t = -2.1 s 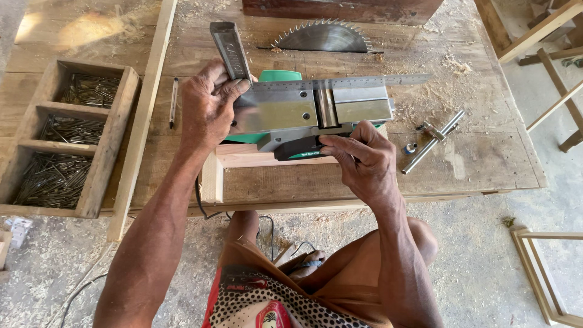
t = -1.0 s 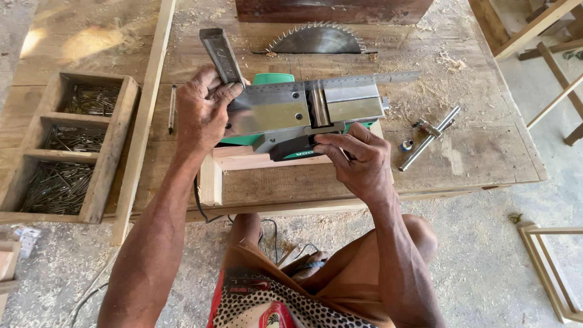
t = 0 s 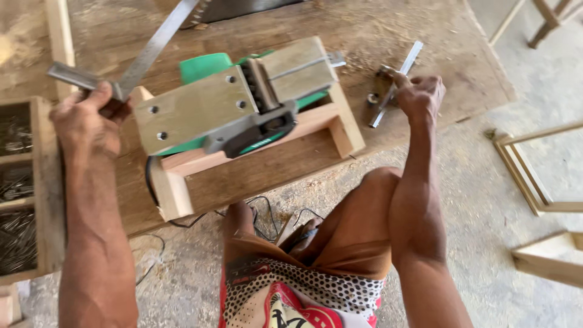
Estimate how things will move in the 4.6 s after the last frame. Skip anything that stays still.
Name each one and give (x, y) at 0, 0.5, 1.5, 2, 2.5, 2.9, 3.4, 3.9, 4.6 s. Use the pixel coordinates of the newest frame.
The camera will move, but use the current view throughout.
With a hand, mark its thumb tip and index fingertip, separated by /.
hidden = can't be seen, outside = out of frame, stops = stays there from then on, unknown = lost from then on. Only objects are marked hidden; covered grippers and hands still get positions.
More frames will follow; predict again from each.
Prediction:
steel try square: (143, 61) (144, 61) (132, 93) stops
chrome T-handle socket wrench: (397, 82) (406, 82) (336, 65) (223, 49) (203, 53) (215, 64) (218, 68) (233, 72) (242, 75)
left hand: (100, 87)/(102, 88) (104, 87)/(107, 89) (214, 150)/(216, 133) (228, 162)/(242, 143) (234, 164)/(245, 140) (236, 164)/(245, 140) (241, 172)/(251, 147) (242, 175)/(251, 153) (238, 173)/(245, 156)
right hand: (400, 80)/(407, 93) (402, 88)/(409, 90) (335, 83)/(333, 79) (243, 76)/(246, 55) (225, 81)/(220, 57) (236, 93)/(222, 69) (241, 85)/(221, 74) (254, 84)/(228, 87) (260, 90)/(233, 86)

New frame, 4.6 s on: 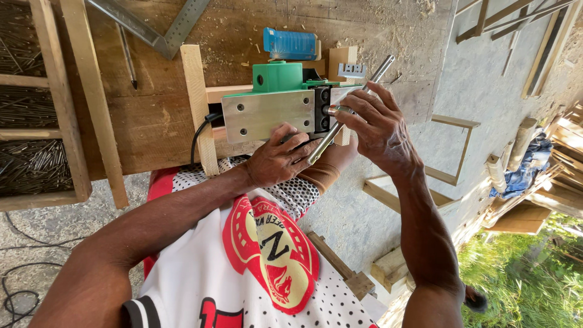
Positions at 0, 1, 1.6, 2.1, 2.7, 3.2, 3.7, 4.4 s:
right hand: (350, 118)/(335, 114) (342, 117)/(339, 104) (338, 111)/(355, 97) (345, 124)/(338, 99) (337, 114)/(348, 112) (354, 122)/(343, 97) (346, 122)/(346, 102) (342, 111)/(344, 112)

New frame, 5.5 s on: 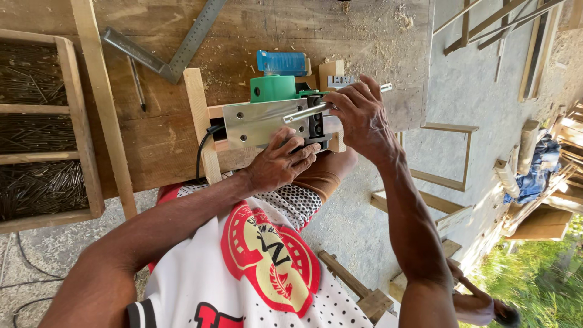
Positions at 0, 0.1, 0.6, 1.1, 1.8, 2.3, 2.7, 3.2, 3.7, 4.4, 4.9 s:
chrome T-handle socket wrench: (333, 104) (333, 103) (337, 100) (336, 102) (345, 105) (333, 104) (330, 107) (334, 107) (334, 117) (342, 136) (333, 138)
left hand: (302, 167)/(314, 157) (303, 166)/(314, 157) (305, 167)/(314, 155) (303, 165)/(311, 155) (298, 163)/(312, 153) (296, 167)/(311, 157) (295, 173)/(309, 161) (297, 171)/(313, 159) (309, 101)/(308, 83) (319, 99)/(310, 91) (323, 107)/(310, 95)
right hand: (331, 109)/(327, 97) (331, 109)/(324, 99) (341, 107)/(326, 113) (329, 97)/(328, 103) (341, 109)/(341, 99) (335, 108)/(322, 102) (341, 118)/(322, 105) (328, 102)/(330, 99) (328, 96)/(322, 106) (338, 140)/(339, 128) (335, 142)/(326, 132)

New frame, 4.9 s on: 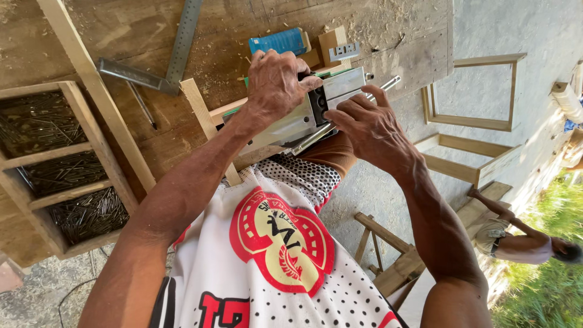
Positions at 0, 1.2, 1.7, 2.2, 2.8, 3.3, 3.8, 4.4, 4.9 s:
chrome T-handle socket wrench: (336, 121) (344, 123) (340, 119) (336, 128) (339, 125) (346, 117) (368, 132) (357, 129) (340, 129)
left hand: (322, 87)/(305, 75) (320, 89)/(307, 79) (319, 89)/(307, 80) (319, 91)/(309, 80) (320, 97)/(312, 90) (338, 154)/(339, 133) (355, 163)/(353, 145) (326, 146)/(321, 146) (308, 95)/(303, 86)
right hand: (340, 125)/(327, 117) (343, 128)/(333, 104) (351, 124)/(335, 112) (335, 132)/(341, 122) (325, 122)/(326, 117) (340, 121)/(336, 125) (372, 138)/(374, 116) (349, 138)/(354, 131) (330, 133)/(341, 131)

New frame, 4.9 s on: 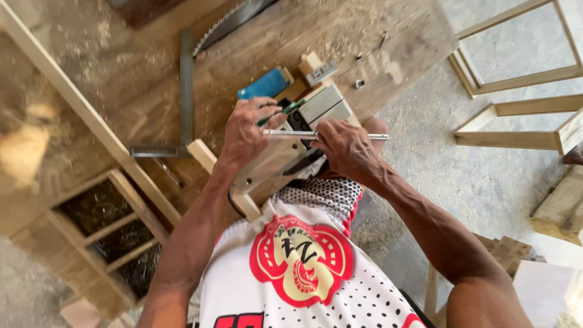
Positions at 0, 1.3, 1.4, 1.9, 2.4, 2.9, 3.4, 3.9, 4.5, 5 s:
chrome T-handle socket wrench: (321, 136) (316, 110) (317, 108) (309, 113) (308, 118) (314, 115) (315, 114) (315, 115) (324, 116) (324, 114)
left hand: (282, 117)/(277, 109) (295, 120)/(295, 107) (294, 121)/(294, 109) (292, 124)/(292, 113) (290, 128)/(294, 118) (292, 129)/(301, 115) (290, 132)/(303, 115) (284, 140)/(304, 114) (300, 128)/(303, 114) (298, 127)/(298, 114)
right hand: (313, 142)/(323, 137) (312, 118)/(315, 110) (311, 119)/(316, 110) (307, 124)/(299, 119) (307, 135)/(300, 139) (308, 130)/(299, 121) (311, 133)/(298, 123) (311, 128)/(296, 122) (321, 129)/(317, 119) (318, 124)/(314, 113)

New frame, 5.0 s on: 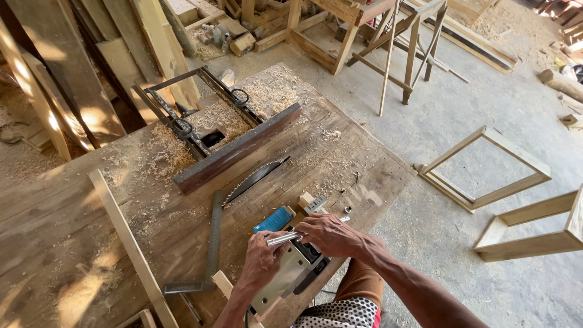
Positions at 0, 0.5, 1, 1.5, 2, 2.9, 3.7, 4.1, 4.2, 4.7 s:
right hand: (302, 240)/(298, 233) (309, 238)/(296, 228) (297, 239)/(297, 231) (295, 241)/(289, 234) (304, 243)/(288, 241) (292, 242)/(294, 238) (299, 248)/(296, 239) (304, 243)/(287, 244) (302, 246)/(288, 244) (298, 250)/(295, 241)

